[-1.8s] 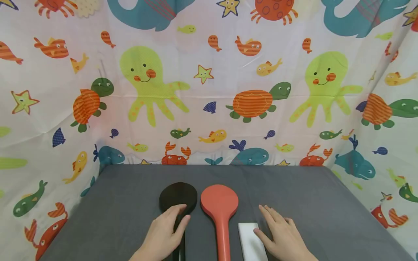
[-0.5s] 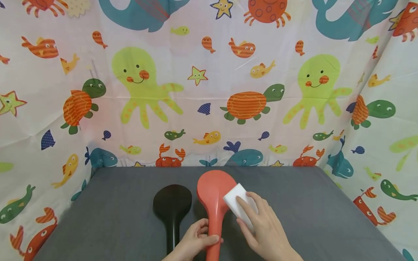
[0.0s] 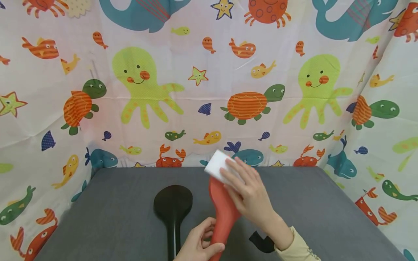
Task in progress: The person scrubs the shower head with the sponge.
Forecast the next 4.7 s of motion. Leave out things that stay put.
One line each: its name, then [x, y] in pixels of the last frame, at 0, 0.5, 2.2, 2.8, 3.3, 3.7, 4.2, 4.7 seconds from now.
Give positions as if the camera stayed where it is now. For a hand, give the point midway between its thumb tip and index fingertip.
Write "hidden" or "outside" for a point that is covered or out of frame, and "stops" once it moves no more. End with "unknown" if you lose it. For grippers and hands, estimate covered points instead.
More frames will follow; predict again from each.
coral red shower head: [225, 208] [226, 190] [227, 195] [216, 191] [211, 190] [217, 187] [216, 189] [214, 184]
white sponge block: [220, 167] [203, 208] hidden [227, 178] [225, 184] [246, 164] [245, 171] [223, 193]
left hand: [226, 228] [222, 224] [221, 222] [220, 217] stops
right hand: [224, 179] [212, 215] unknown

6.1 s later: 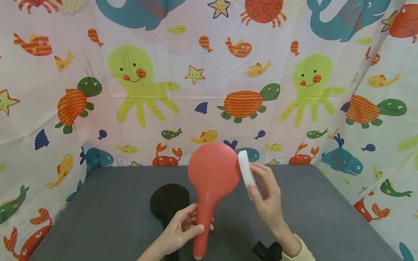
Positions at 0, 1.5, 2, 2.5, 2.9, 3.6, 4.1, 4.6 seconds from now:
coral red shower head: [210, 186] [221, 199] [218, 200] [217, 199] [227, 181] [215, 198] [222, 193] [218, 192]
white sponge block: [246, 171] [243, 163] [232, 169] [236, 166] [211, 184] [227, 170] [256, 166] [253, 179]
left hand: [208, 215] [205, 214] [202, 212] [201, 212] [199, 211] [200, 211] [207, 212] [213, 212]
right hand: [249, 173] [249, 167] [236, 176] [234, 177] [215, 197] [230, 183] [258, 167] [253, 175]

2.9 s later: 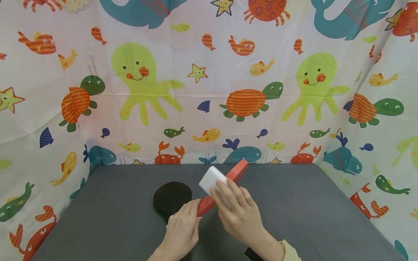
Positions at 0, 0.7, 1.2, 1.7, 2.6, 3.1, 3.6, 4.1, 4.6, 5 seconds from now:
coral red shower head: [230, 179] [218, 196] [225, 191] [221, 190] [218, 197] [213, 201] [218, 194] [216, 197] [212, 197] [217, 194]
white sponge block: [214, 183] [230, 169] [259, 164] [256, 177] [220, 166] [215, 186] [242, 163] [218, 166] [218, 185] [238, 164]
left hand: [203, 209] [203, 209] [210, 210] [216, 210] [221, 218] [218, 215] stops
right hand: [219, 195] [233, 181] [261, 166] [256, 173] [224, 175] [220, 193] [241, 171] [222, 176] [224, 190] [237, 172]

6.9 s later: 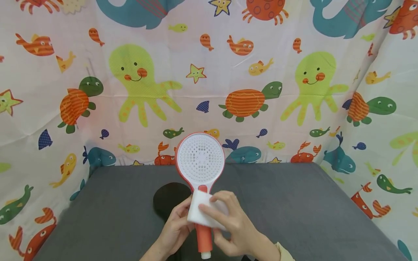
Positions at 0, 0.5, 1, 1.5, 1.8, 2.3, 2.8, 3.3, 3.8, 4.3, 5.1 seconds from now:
coral red shower head: [201, 178] [204, 176] [187, 179] [196, 183] [189, 180] [203, 188] [193, 183] [191, 183] [197, 183] [199, 179] [199, 178]
white sponge block: [204, 210] [210, 197] [200, 247] [213, 196] [212, 230] [227, 188] [206, 231] [204, 215] [202, 226] [207, 203] [208, 202]
left hand: [204, 201] [207, 205] [196, 195] [204, 201] [199, 196] [209, 203] [200, 195] [198, 194] [201, 196] [206, 202] [205, 202]
right hand: [211, 215] [216, 207] [206, 254] [213, 201] [211, 226] [225, 187] [210, 232] [206, 220] [205, 235] [209, 211] [210, 210]

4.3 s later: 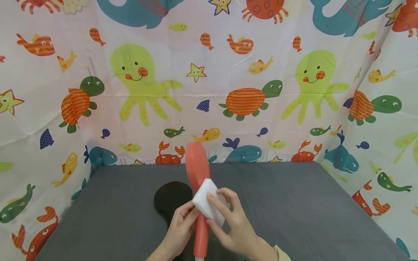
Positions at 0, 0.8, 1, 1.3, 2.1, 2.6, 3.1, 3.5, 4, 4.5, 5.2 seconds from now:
coral red shower head: [199, 178] [199, 177] [197, 183] [197, 182] [196, 184] [196, 183] [196, 179] [197, 183] [191, 182] [199, 186] [203, 187]
white sponge block: [208, 201] [208, 200] [205, 233] [206, 216] [202, 216] [197, 246] [207, 201] [209, 224] [208, 226] [222, 194] [220, 211]
left hand: [207, 201] [206, 200] [202, 196] [204, 198] [202, 199] [201, 196] [201, 198] [198, 194] [194, 191] [201, 195] [202, 196]
right hand: [210, 209] [210, 208] [209, 241] [210, 224] [207, 222] [202, 254] [211, 211] [213, 228] [212, 231] [222, 192] [221, 205]

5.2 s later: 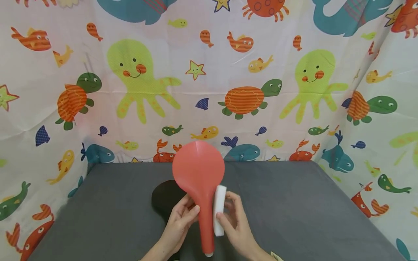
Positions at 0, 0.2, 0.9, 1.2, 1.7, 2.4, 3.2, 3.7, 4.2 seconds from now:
coral red shower head: [202, 186] [201, 186] [212, 197] [213, 200] [212, 205] stops
black shower head: [166, 201] [166, 201] [166, 201] [166, 201] [166, 201] [166, 201] [166, 201] [173, 207] [172, 192]
white sponge block: [219, 210] [218, 211] [242, 234] [243, 230] [241, 232] [241, 232] [241, 232] [240, 231] [230, 203]
left hand: [201, 195] [202, 197] [215, 203] [215, 203] [215, 209] [216, 212] [173, 214] [176, 220] [178, 212]
right hand: [220, 204] [220, 205] [241, 230] [242, 227] [238, 231] [238, 233] [240, 225] [238, 232] [226, 207]

